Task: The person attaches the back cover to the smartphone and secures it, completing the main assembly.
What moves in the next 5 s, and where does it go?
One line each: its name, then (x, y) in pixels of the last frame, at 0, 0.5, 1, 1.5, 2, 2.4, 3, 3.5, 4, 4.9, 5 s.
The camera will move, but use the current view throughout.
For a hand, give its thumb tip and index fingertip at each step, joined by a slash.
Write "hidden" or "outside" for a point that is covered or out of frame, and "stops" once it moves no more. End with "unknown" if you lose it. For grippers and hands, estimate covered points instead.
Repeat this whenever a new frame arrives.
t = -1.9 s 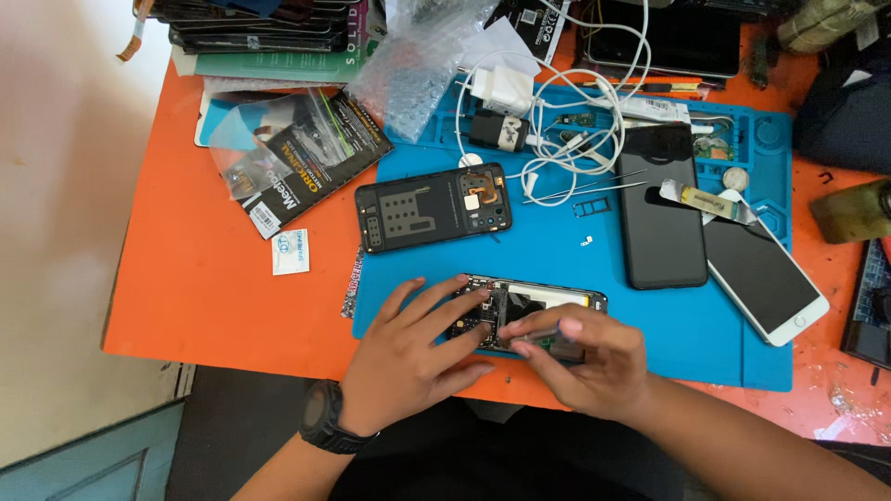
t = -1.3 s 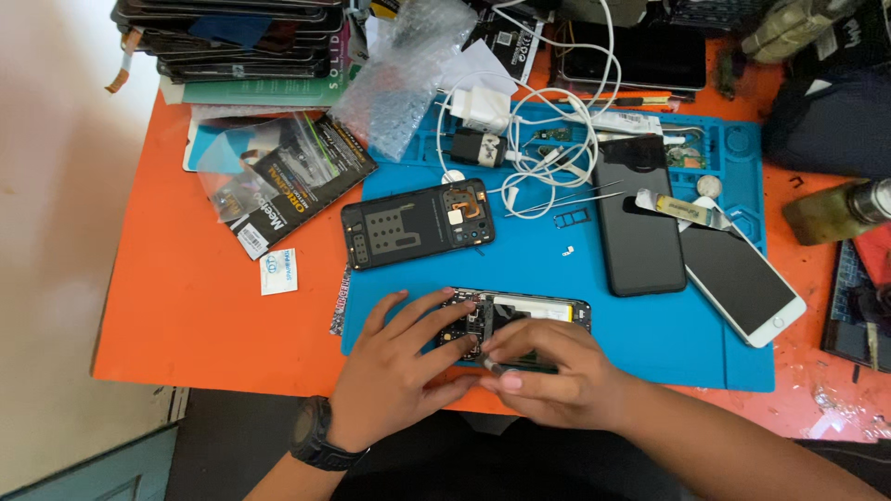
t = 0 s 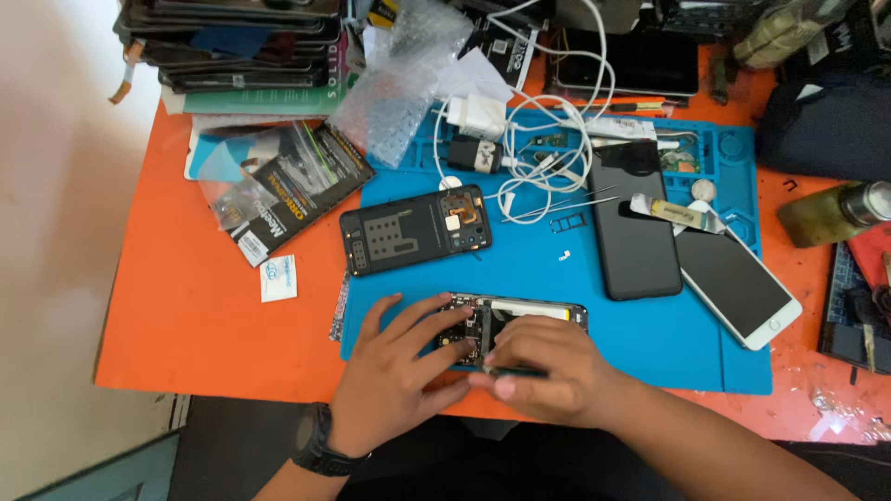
opened smartphone with exposed battery: (511, 333) (511, 334) (518, 311) (532, 315) (545, 333) (531, 331) stops
silver screwdriver with blue cap: (512, 372) (504, 373) (555, 309) (611, 270) (639, 257) (643, 242) (630, 240) (645, 244) (646, 251) (632, 260) (632, 256)
left hand: (478, 380)/(468, 350) (480, 378)/(470, 351) (506, 360)/(510, 296) (524, 348)/(525, 277) (535, 376)/(540, 298) (535, 380)/(529, 285) (568, 283)/(566, 260) (545, 259)/(552, 249) (553, 268)/(561, 263) (546, 265)/(554, 259) (558, 280)/(556, 251)
right hand: (470, 382)/(492, 377) (479, 396)/(480, 383) (534, 334)/(582, 289) (583, 284)/(676, 237) (607, 269)/(702, 232) (615, 252)/(708, 206) (600, 256)/(681, 210) (613, 254)/(732, 215) (616, 259)/(741, 222) (601, 264)/(721, 243) (602, 260)/(717, 236)

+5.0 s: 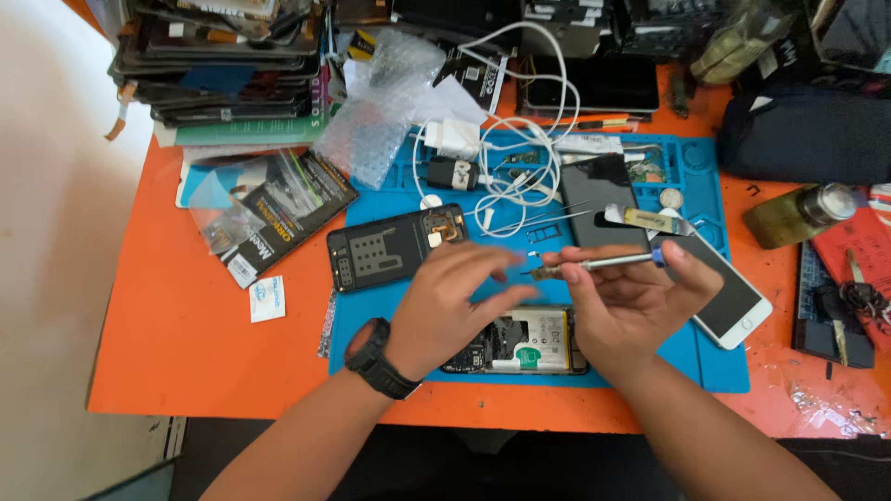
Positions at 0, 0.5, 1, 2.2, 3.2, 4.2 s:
silver screwdriver with blue cap: (596, 263) (497, 327) (468, 352) (454, 356) (439, 361) hidden
left hand: (530, 289)/(527, 261) (477, 417)/(468, 364) (476, 406)/(475, 362) (476, 400)/(468, 368) (481, 401)/(472, 364) (480, 395)/(463, 357)
right hand: (570, 268)/(670, 241) (481, 352)/(528, 301) (458, 375)/(481, 335) (449, 379)/(444, 350) (442, 371)/(433, 355) (441, 393)/(429, 375)

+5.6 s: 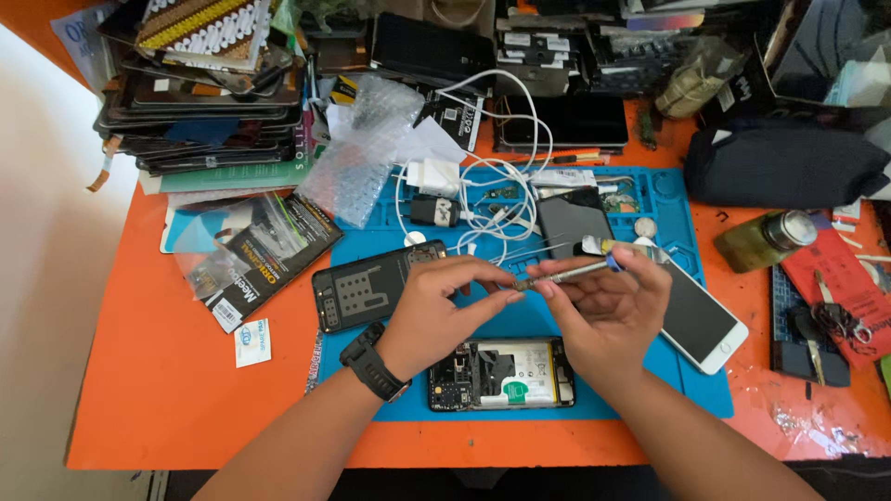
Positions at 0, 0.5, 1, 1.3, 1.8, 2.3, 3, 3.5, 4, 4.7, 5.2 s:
silver screwdriver with blue cap: (568, 273) (569, 286) (567, 291) (562, 298) (561, 285) (476, 372) (448, 389) (432, 410) (438, 411) hidden hidden
left hand: (513, 290)/(518, 279) (499, 290)/(505, 287) (499, 295)/(510, 291) (502, 294)/(509, 292) (510, 325)/(502, 256) (485, 481)/(469, 391) (489, 483)/(467, 397) (488, 482)/(467, 401) (488, 481)/(464, 409) (490, 477)/(457, 399) (489, 474)/(441, 424)
right hand: (546, 289)/(623, 243) (545, 301)/(628, 263) (546, 304)/(624, 270) (538, 303)/(615, 284) (534, 303)/(614, 260) (473, 394)/(493, 351) (448, 414)/(449, 373) (447, 420)/(436, 406) (437, 425)/(438, 410) (437, 433)/(435, 430) (442, 427)/(438, 411)

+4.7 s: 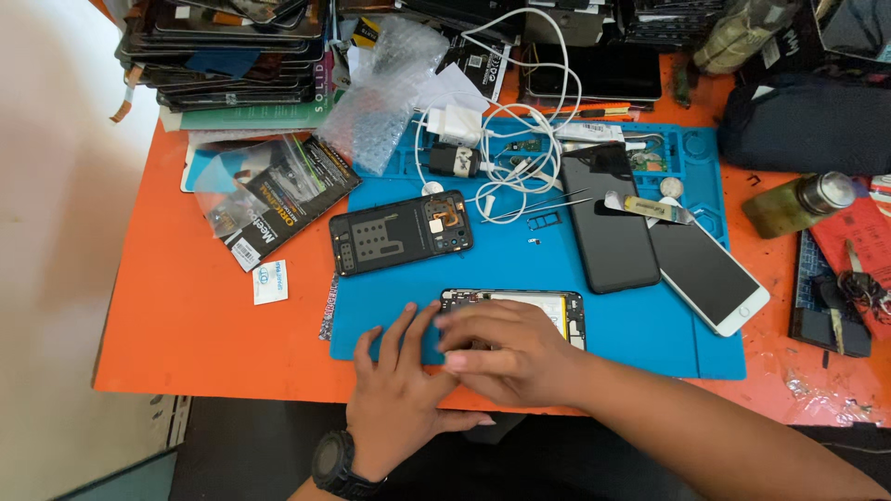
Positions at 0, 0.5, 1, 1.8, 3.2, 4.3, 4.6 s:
silver screwdriver with blue cap: hidden hidden hidden hidden (602, 205) (627, 213) (642, 219)
left hand: (495, 419)/(466, 345) (495, 416)/(450, 369) (491, 417)/(460, 352) (491, 419)/(460, 350) (544, 234)/(546, 211) (533, 217)/(530, 211) (540, 237)/(521, 204)
right hand: (447, 370)/(447, 358) (452, 364)/(450, 341) (454, 357)/(442, 338) (454, 360)/(443, 354) (579, 220)/(673, 165) (595, 220)/(696, 187) (616, 221)/(720, 199)

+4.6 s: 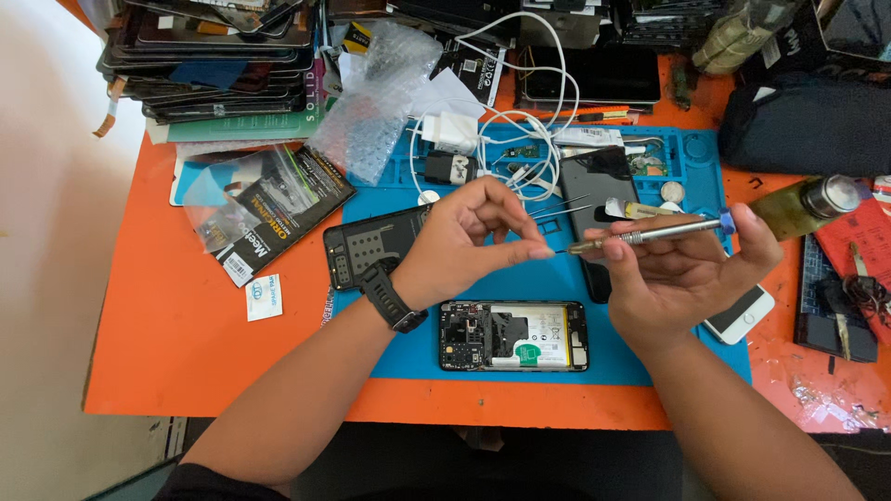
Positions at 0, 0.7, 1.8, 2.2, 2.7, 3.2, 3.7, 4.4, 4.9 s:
silver screwdriver with blue cap: (646, 235) (643, 234) (636, 251) (636, 243) (648, 251) (511, 294) (464, 307) (452, 318) (445, 326)
left hand: (540, 253)/(520, 220) (542, 254)/(524, 227) (538, 250)/(514, 225) (538, 246)/(513, 228) (541, 255)/(514, 231) (500, 225)/(486, 190) (498, 237)/(484, 217) stops
right hand: (618, 235)/(728, 216) (613, 236)/(723, 214) (612, 250)/(712, 249) (607, 243)/(708, 234) (622, 248)/(718, 245) (500, 315)/(551, 273) (456, 323)/(486, 270) (451, 330)/(463, 306) (435, 338)/(432, 316)

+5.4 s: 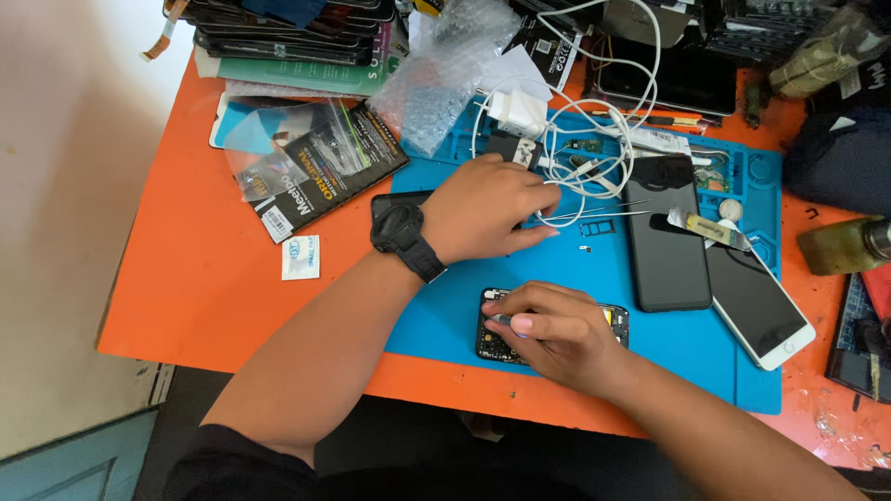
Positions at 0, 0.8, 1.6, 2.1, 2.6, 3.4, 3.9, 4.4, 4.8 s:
opened smartphone with exposed battery: (551, 331) (551, 331) (592, 262) (571, 250) (548, 245) (539, 243) (544, 237) (551, 233) (559, 243)
silver screwdriver with blue cap: (508, 323) (563, 270) (653, 209) (642, 215) (623, 231) (634, 257) (632, 261) (614, 271) (641, 262)
left hand: (548, 224)/(544, 215) (492, 377)/(487, 282) (574, 274)/(596, 183) (581, 225)/(586, 199) (558, 203)/(571, 191) (560, 216)/(556, 180) (556, 219)/(558, 178) (572, 220)/(554, 161) (546, 227)/(569, 184)
right hand: (493, 326)/(509, 315) (541, 289)/(584, 240) (614, 261)/(627, 281) (614, 247)/(603, 251) (632, 251)/(633, 208) (615, 260)/(628, 217) (608, 260)/(611, 232) (589, 267)/(601, 232) (621, 251)/(629, 211)

